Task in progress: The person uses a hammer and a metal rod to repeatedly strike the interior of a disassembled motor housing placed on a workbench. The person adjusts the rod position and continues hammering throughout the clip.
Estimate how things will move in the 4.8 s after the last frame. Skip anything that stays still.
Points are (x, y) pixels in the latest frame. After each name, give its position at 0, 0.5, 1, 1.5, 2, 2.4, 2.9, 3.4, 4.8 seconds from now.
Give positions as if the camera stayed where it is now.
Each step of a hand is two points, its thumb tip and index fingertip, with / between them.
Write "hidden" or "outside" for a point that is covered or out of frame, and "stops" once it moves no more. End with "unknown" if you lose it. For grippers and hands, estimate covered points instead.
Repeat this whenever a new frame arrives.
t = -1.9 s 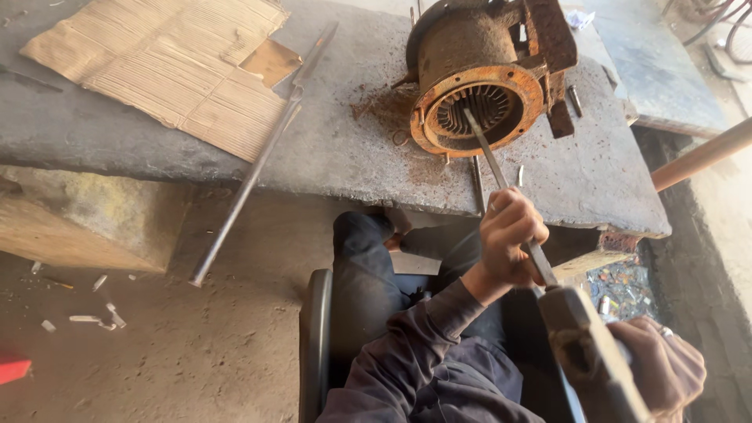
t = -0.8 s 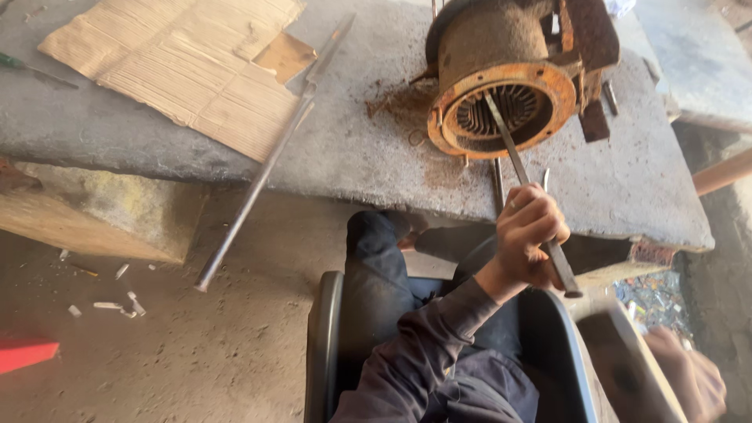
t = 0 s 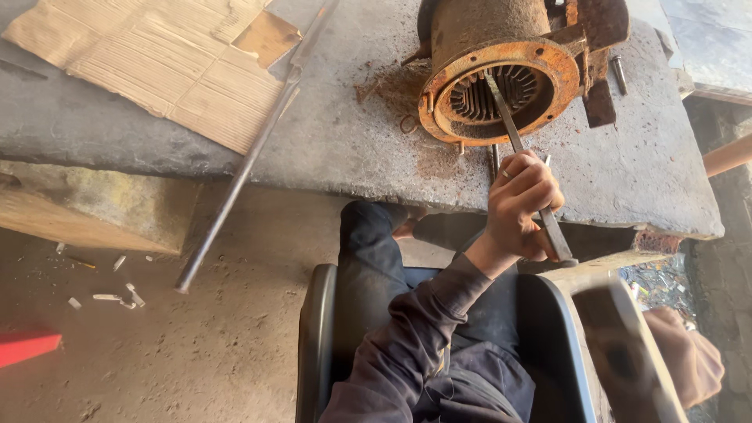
short-handled sledge hammer: (626, 356) (631, 320) (647, 347) (636, 287) (673, 325) (686, 306) (665, 347) (552, 296) (642, 379)
thin flat metal chisel rod: (526, 168) (522, 167) (523, 163) (513, 145) (515, 172) (518, 171) (516, 155) (496, 156) (497, 198)
left hand: (565, 252)/(547, 208) (549, 247)/(543, 202) (554, 234)/(541, 193) (539, 207)/(532, 176) (550, 199)/(541, 199) (550, 195)/(541, 192) (538, 226)/(537, 200) (516, 207)/(516, 190) (533, 235)/(528, 238)
right hand: (597, 321)/(630, 318) (609, 325)/(631, 304) (594, 328)/(619, 300) (593, 299)/(607, 270) (642, 316)/(635, 311) (623, 330)/(641, 326) (600, 327)/(619, 320) (573, 302)/(599, 291) (599, 377)/(617, 359)

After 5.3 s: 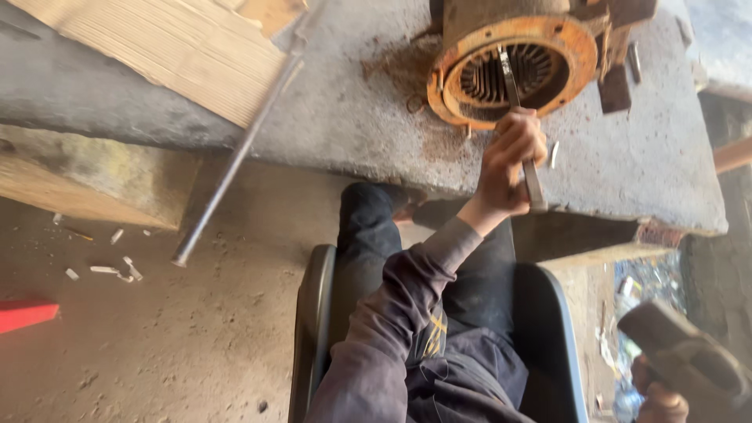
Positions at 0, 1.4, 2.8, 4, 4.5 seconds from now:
short-handled sledge hammer: (687, 356) (508, 354) (515, 338) (526, 322) (555, 276)
thin flat metal chisel rod: (521, 127) (506, 194) (509, 174) (509, 156) (504, 149)
left hand: (550, 178)/(541, 172) (513, 256)/(511, 254) (526, 233)/(517, 235) (523, 202)/(517, 208) (532, 196)/(527, 188)
right hand: (618, 350)/(640, 338) (526, 350)/(538, 344) (547, 339)/(555, 320) (528, 323)/(548, 304) (498, 279)/(526, 258)

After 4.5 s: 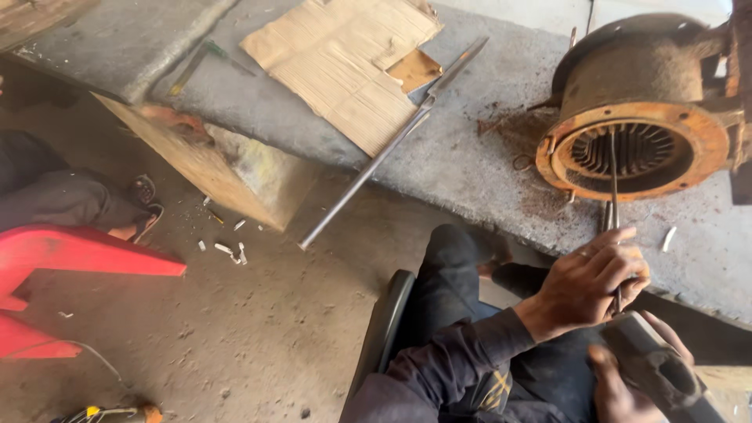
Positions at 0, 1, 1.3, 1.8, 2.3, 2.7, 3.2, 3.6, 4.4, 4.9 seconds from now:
short-handled sledge hammer: (658, 367) (653, 321) (675, 348) (640, 353) (623, 349) (596, 361) (554, 385) outside outside (611, 388)
thin flat metal chisel rod: (616, 221) (630, 207) (630, 207) (630, 207) (630, 207) (629, 215) (623, 229) (622, 231) (618, 231) (613, 229)
long steel bar with flat blade: (395, 142) (393, 107) (387, 126) (384, 116) (403, 138) stops
left hand: (641, 275)/(636, 265) (371, 205)/(356, 211) (338, 210)/(325, 208) (315, 196)/(298, 187) (463, 254)/(452, 220) (655, 308)/(645, 290) (645, 337)/(620, 311) (632, 321)/(611, 309) (619, 301)/(604, 301) (621, 297)/(607, 298)
right hand: (587, 352)/(624, 339) (619, 287)/(610, 286) (615, 304)/(621, 292) (598, 303)/(606, 295) (592, 322)/(608, 302) (570, 337)/(598, 320) (558, 403)/(561, 375) outside/(637, 421) (651, 393)/(677, 391) (660, 388)/(657, 375)

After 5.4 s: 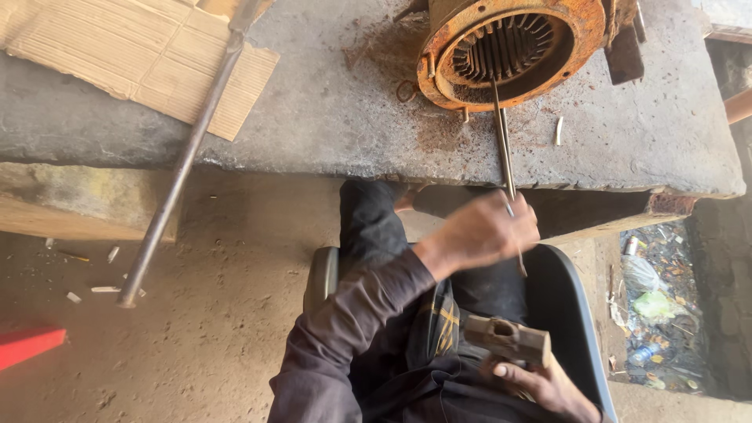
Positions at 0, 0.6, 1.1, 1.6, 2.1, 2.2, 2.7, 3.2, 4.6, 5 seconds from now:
short-handled sledge hammer: (506, 340) (490, 388) (501, 358) (512, 343) (529, 364) (522, 322) (519, 346) (484, 288) (491, 276) (488, 276)
thin flat metal chisel rod: (505, 165) (499, 184) (501, 184) (508, 179) (506, 175) (504, 171) (501, 160) stops
long steel bar with flat blade: (197, 133) (197, 133) (197, 133) (197, 133) (197, 133) (197, 133) (197, 133) (197, 133) (197, 133) (195, 118)
left hand: (527, 240)/(521, 243) (511, 271)/(504, 274) (514, 267)/(505, 269) (523, 260)/(516, 260) (522, 248)/(514, 249) (520, 246)/(512, 246) (516, 233)/(508, 233) (513, 221)/(505, 223) (481, 169)/(485, 130) (207, 132)/(146, 115)
right hand: (499, 369)/(496, 342) (503, 409)/(504, 386) (526, 357)/(531, 334) (517, 345)/(528, 326) (533, 347)/(548, 331) (532, 342)/(545, 324) (524, 332)/(535, 313) (477, 305)/(491, 320) (479, 297)/(505, 313) (470, 295)/(501, 311)

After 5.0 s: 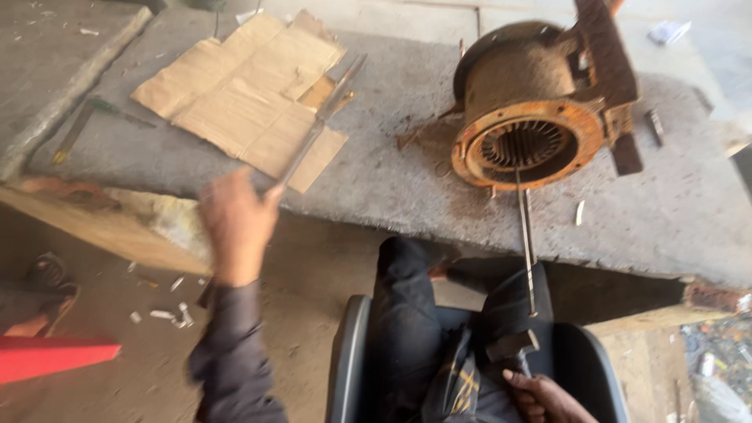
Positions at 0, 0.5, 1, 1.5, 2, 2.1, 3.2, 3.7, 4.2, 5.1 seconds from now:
short-handled sledge hammer: (513, 348) (513, 347) (507, 346) (503, 348) (505, 347) (506, 348) hidden hidden hidden (625, 415)
thin flat metal chisel rod: (525, 233) (525, 233) (525, 233) (525, 233) (525, 233) (525, 233) (525, 233) (525, 233) (525, 233) (528, 289)
long steel bar with flat blade: (288, 176) (278, 182) (271, 180) (248, 182) (233, 177) stops
left hand: (289, 188)/(252, 173) (296, 305)/(292, 339) (288, 261)/(273, 297) (256, 271)/(244, 300) (290, 275)/(275, 261) (359, 324)/(350, 308) unknown

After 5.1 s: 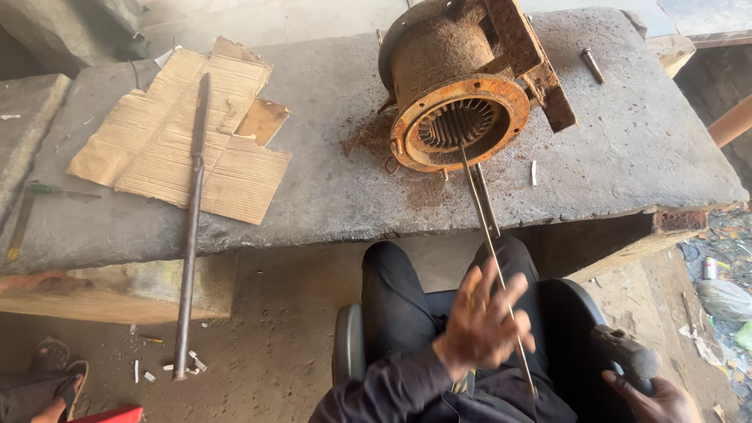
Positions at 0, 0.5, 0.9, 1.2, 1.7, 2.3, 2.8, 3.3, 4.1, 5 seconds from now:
short-handled sledge hammer: (624, 354) (613, 354) (609, 357) (612, 358) (620, 364) (676, 405) (678, 409) (646, 406) outside outside
thin flat metal chisel rod: (496, 264) (498, 279) (484, 266) (490, 255) (493, 254) (509, 253) (492, 261) (491, 249) (507, 254) (489, 257)
left hand: (539, 336)/(517, 316) (561, 376)/(538, 361) (538, 396)/(523, 367) (547, 353)/(530, 333) (523, 324)/(534, 321) (566, 328)/(563, 326) (510, 330)/(530, 324) (508, 320)/(528, 313) (549, 305)/(546, 289) (526, 292)/(513, 294)
right hand: (592, 364)/(611, 378) (581, 364)/(591, 351) (580, 367)/(594, 360) (579, 368)/(593, 356) (582, 368)/(602, 345) (657, 401)/(674, 367) (642, 410)/(665, 367) (612, 415)/(639, 368) (460, 402)/(442, 371) outside

